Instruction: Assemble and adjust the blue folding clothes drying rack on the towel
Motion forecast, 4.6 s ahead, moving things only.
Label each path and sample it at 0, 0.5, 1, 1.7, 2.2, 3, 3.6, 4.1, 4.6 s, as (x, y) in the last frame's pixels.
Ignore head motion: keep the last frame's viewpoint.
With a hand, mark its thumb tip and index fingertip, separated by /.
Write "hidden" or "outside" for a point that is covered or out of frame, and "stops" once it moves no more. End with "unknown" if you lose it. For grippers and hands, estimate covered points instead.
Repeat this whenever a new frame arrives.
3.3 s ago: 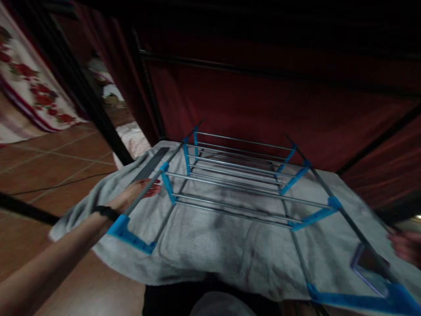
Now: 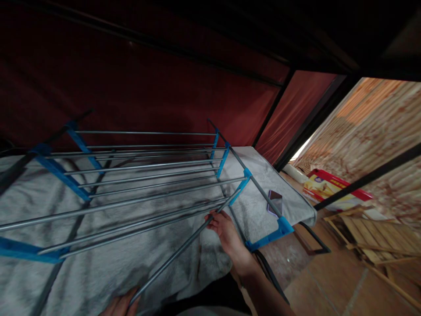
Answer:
gray metal rod: (181, 249) (178, 246) (168, 240) (142, 232) (151, 223) (156, 215) (154, 214) (164, 209) (156, 216)
right hand: (214, 213)/(212, 214) (213, 209)/(212, 211) (212, 207)/(210, 207) (204, 215)/(201, 215) (177, 228)/(163, 220) (180, 215)/(167, 210) (165, 221)/(155, 213) (37, 256)/(23, 244) (15, 264)/(28, 251)

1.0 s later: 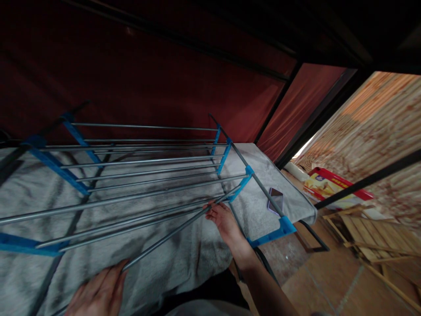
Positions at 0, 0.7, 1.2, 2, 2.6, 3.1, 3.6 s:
gray metal rod: (168, 237) (141, 229) (150, 219) (156, 211) (154, 210) (164, 205) (155, 212)
right hand: (213, 204)/(211, 204) (204, 212)/(202, 213) (177, 225)/(163, 216) (180, 211)/(167, 206) (165, 218)/(154, 209) (34, 251)/(20, 238) (12, 258)/(26, 245)

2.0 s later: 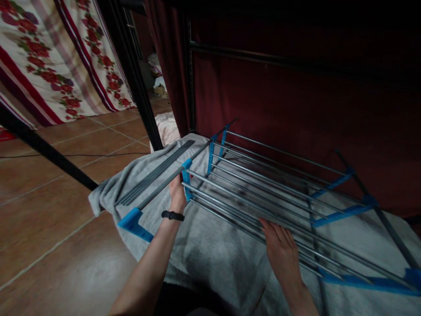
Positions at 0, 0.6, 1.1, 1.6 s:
gray metal rod: (249, 217) (250, 216) (258, 218) (249, 217)
right hand: (268, 234)/(260, 221) (256, 230)/(251, 215) (195, 193)/(193, 182) (188, 189)/(191, 186)

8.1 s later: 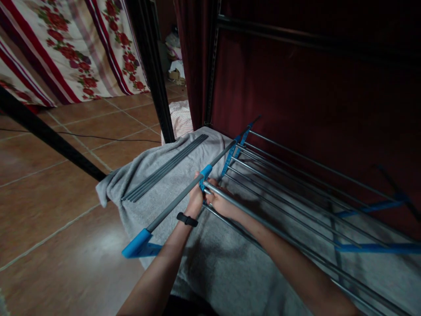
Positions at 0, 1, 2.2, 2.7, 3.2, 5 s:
left hand: (205, 175)/(204, 185) (196, 179)/(207, 191) (195, 179)/(201, 192) (194, 179)/(201, 191) (192, 181)/(200, 193) unknown
right hand: (209, 194)/(205, 188) (231, 225)/(229, 213) (231, 221)/(228, 217) (230, 221)/(228, 217) (230, 222)/(227, 216) (246, 229)/(246, 230)

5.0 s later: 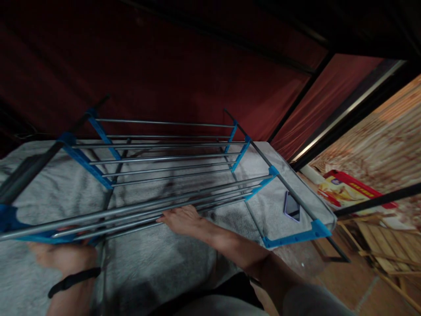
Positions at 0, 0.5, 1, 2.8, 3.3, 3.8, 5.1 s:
blue and gray metal drying rack: hidden (172, 185) (162, 188) (172, 177) (174, 176) (176, 177) (176, 179)
gray metal rod: (184, 205) (173, 210) stops
right hand: (160, 222)/(165, 221) (159, 247)/(136, 251) (146, 210)/(145, 205) (134, 206)/(140, 202) (176, 196)/(173, 195) (183, 197)/(188, 195) (267, 164)/(263, 170)

